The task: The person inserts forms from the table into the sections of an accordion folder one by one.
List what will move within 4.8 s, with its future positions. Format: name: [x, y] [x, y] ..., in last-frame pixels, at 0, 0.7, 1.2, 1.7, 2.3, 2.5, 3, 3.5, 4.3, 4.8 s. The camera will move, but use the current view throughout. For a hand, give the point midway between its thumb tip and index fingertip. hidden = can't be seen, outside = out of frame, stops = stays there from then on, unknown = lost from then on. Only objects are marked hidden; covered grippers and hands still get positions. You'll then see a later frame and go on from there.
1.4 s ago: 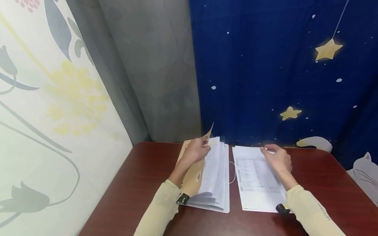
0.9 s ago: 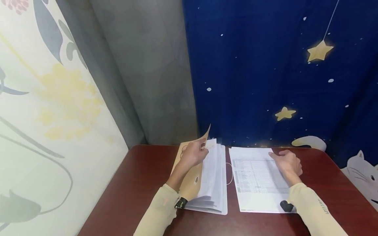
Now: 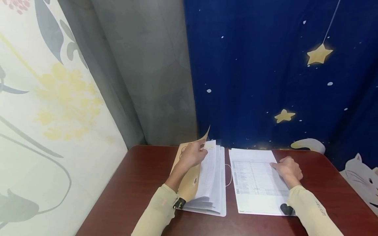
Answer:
white form with gray table: [258, 181] [258, 178] [259, 174] [258, 167] [250, 167] [247, 168] [242, 169] [242, 167] [239, 168] [235, 171]
right hand: [275, 165] [275, 161] [275, 156] [275, 149] [269, 154] [266, 155] [259, 156] [257, 158] [254, 158] [250, 160]

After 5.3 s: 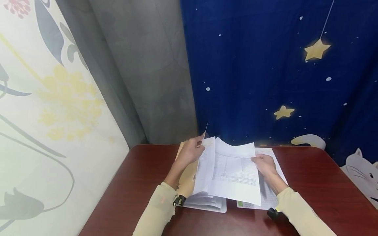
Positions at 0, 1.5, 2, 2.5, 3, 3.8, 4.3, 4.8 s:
white form with gray table: [233, 170] [225, 169] [218, 169] [216, 169] [215, 169] [216, 168] [217, 170] hidden
right hand: [250, 160] [241, 156] [233, 156] [227, 156] [222, 157] [215, 156] [218, 154] [231, 155]

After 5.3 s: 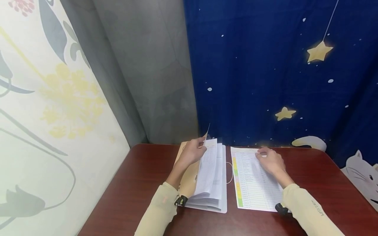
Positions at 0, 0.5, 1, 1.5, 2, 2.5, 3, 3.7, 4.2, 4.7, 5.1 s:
form with yellow and green stripe: [262, 178] [262, 178] [262, 179] [263, 179] [260, 180] [261, 179] [262, 177] [255, 169] [258, 168] [248, 168] [242, 166]
right hand: [255, 153] [274, 163] [275, 169] [275, 169] [276, 170] [274, 167] [275, 164] [266, 161] [270, 157] [260, 157] [256, 158]

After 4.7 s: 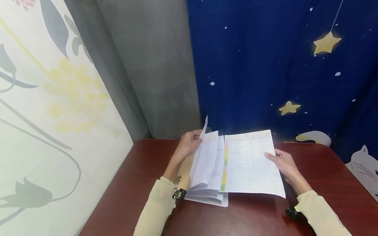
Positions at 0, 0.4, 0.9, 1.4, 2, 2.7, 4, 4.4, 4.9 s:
form with yellow and green stripe: [250, 163] [246, 163] [247, 166] [243, 167] [241, 167] [239, 167] [229, 165] [227, 165] [226, 166]
right hand: [263, 153] [259, 154] [260, 158] [258, 159] [255, 159] [254, 157] [239, 156] [233, 155] [228, 155]

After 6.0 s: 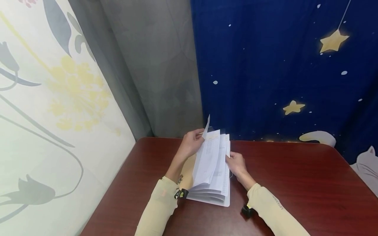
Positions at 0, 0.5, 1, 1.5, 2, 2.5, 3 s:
left hand: [200, 134] [201, 134] [202, 135] [208, 138] [218, 144] [223, 150] [225, 158]
right hand: [221, 156] [219, 158] [222, 160] [227, 161] [235, 168] [243, 171] [247, 172]

